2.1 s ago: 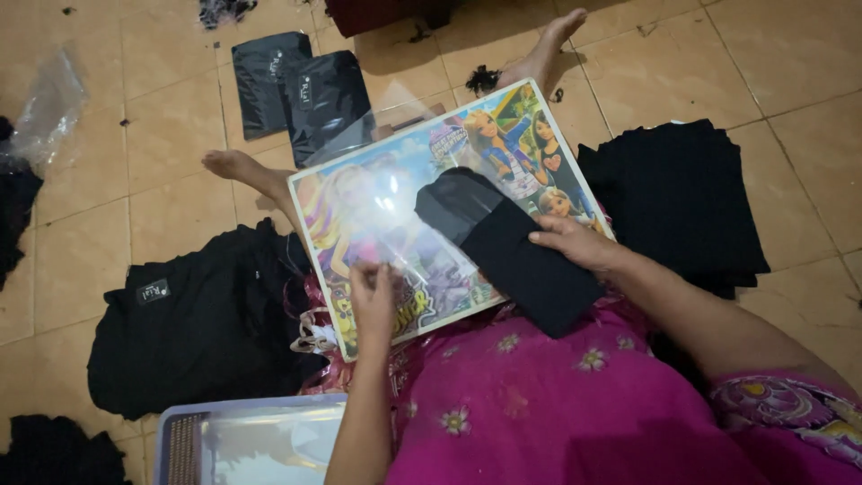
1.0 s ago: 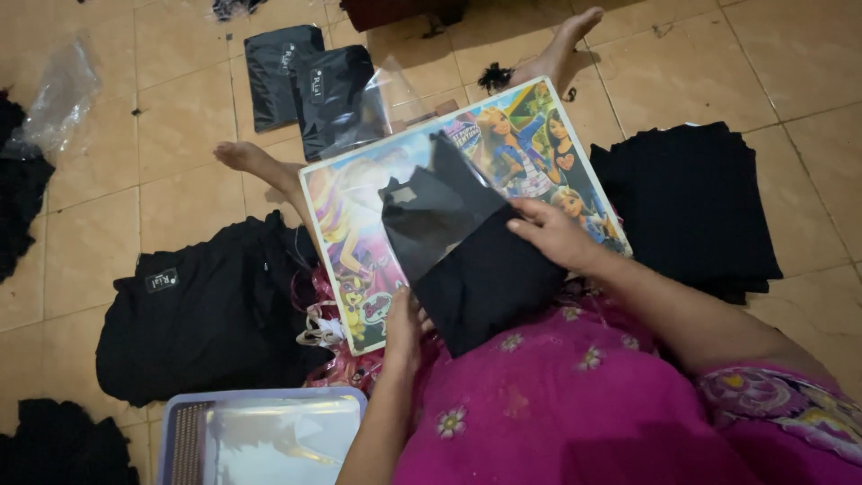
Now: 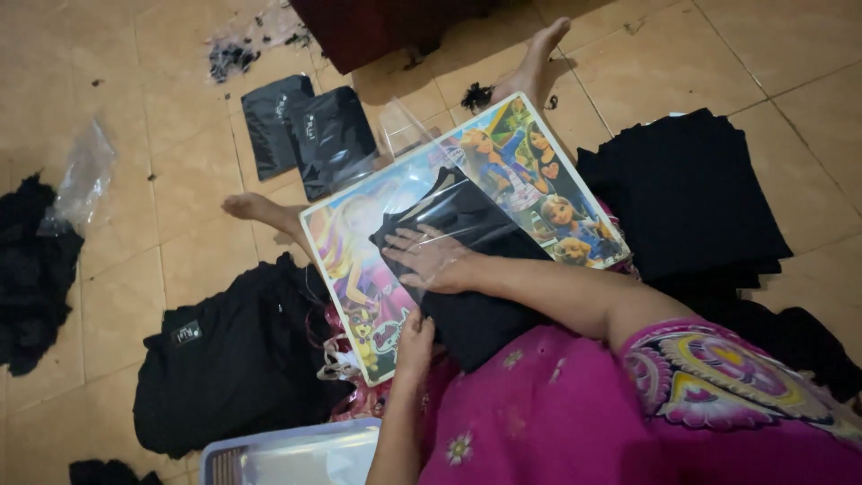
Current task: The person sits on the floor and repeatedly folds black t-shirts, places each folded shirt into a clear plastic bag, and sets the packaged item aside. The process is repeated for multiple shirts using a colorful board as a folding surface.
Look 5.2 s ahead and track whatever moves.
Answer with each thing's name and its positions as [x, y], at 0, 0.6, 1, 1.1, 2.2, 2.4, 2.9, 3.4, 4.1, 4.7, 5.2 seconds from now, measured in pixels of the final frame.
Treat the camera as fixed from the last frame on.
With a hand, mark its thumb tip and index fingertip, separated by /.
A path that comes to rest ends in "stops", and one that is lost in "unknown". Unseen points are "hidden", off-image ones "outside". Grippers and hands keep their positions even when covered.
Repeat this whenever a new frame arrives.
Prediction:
folded black t-shirt: [465, 267] [472, 268] [470, 284] [467, 285] [412, 210] [410, 215] [397, 196] [419, 209] [432, 186] [433, 186] [448, 200]
clear plastic bag: [424, 216] [433, 210] [432, 226] [431, 228] [419, 225] [411, 226] [408, 212] [423, 220] [440, 195] [439, 195] [453, 209]
left hand: [433, 319]/[434, 308] [439, 314]/[434, 314] [422, 330]/[425, 327] [409, 330]/[422, 327] [349, 308]/[355, 305] [306, 299]/[305, 302] [389, 313]/[382, 307] [403, 323]/[415, 302] [456, 300]/[465, 278] [456, 300]/[464, 276] [458, 322]/[459, 296]
right hand: [402, 281]/[384, 252] [521, 240]/[513, 205] [522, 253]/[522, 257] [528, 248]/[527, 259] [521, 198]/[519, 202] [519, 149]/[514, 150] [519, 165]/[517, 161] [519, 251]/[511, 247] [486, 301]/[485, 297] [481, 305]/[473, 292] [674, 345]/[668, 334]

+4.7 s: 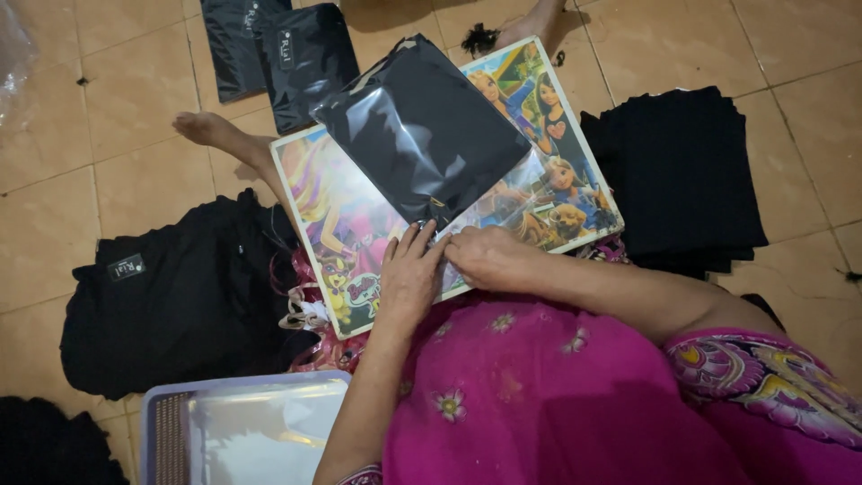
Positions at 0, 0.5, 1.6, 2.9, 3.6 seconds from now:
folded black t-shirt: [426, 133] [439, 153] [438, 203] [447, 215] [370, 231]
clear plastic bag: [431, 144] [443, 164] [438, 203] [447, 215] [366, 231]
left hand: [437, 260]/[449, 236] [438, 283]/[442, 256] [414, 276]/[411, 281] [410, 291]/[412, 261] [334, 259]/[329, 238]
right hand: [462, 268]/[455, 254] [647, 322]/[642, 311] [528, 238]/[531, 235] [502, 243]/[494, 247] [563, 246]/[551, 248]

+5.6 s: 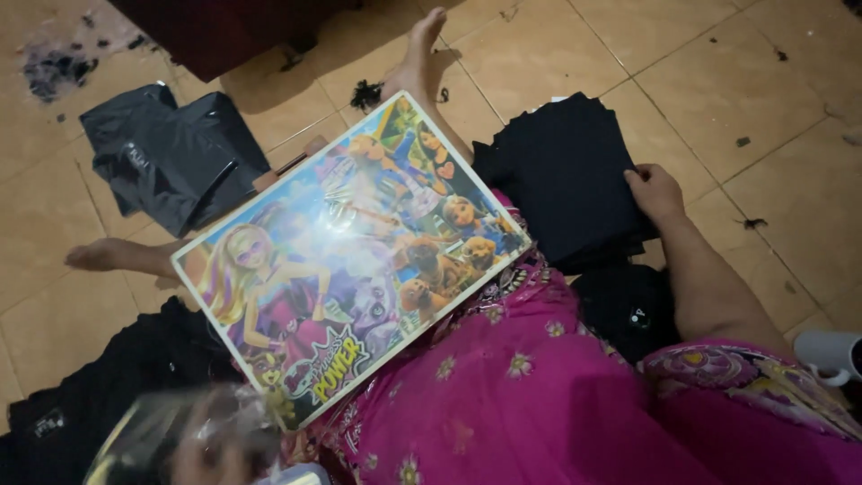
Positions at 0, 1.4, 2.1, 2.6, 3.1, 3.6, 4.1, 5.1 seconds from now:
folded black t-shirt: [568, 178] [399, 266] [389, 268] [456, 246] [472, 286] [449, 294] [432, 271] [383, 268]
clear plastic bag: [182, 431] [257, 236] [274, 275] [287, 273] [282, 277] [276, 274] [281, 261] [304, 251]
left hand: [251, 408]/[252, 383] [336, 328]/[347, 311] [389, 292]/[374, 261] [386, 308]/[370, 294] [370, 306]/[361, 293] [344, 289]/[340, 291] [343, 291]/[341, 286] [369, 320]/[374, 320]
right hand: [624, 167]/[637, 165] [449, 221]/[457, 193] [411, 260]/[403, 237] [485, 224]/[470, 211] [496, 256]/[473, 248] [455, 266]/[447, 272] [449, 248]/[437, 243] [406, 249]/[401, 232]

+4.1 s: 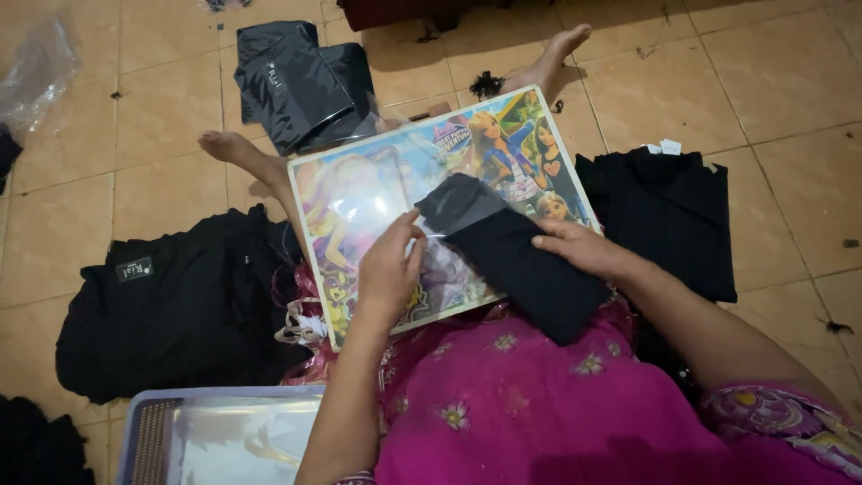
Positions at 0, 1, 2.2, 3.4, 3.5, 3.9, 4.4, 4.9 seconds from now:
folded black t-shirt: [512, 256] [470, 237] [455, 254] [434, 199] [426, 166] [443, 215] [425, 177] [428, 173]
clear plastic bag: [388, 199] [398, 202] [415, 183] [432, 199] [430, 182] [448, 228] [431, 190] [434, 186]
left hand: [428, 245]/[427, 241] [431, 284]/[433, 287] [409, 297]/[405, 284] [397, 271]/[400, 271] [397, 262]/[398, 266] [406, 321]/[400, 302] [421, 288]/[436, 268] [432, 285]/[441, 265]
right hand: [529, 244]/[516, 237] [490, 230]/[488, 216] [511, 234]/[514, 236] [508, 229]/[507, 226] [507, 223]/[507, 222] [528, 253]/[522, 242] [476, 260]/[475, 256] [467, 301]/[470, 297]

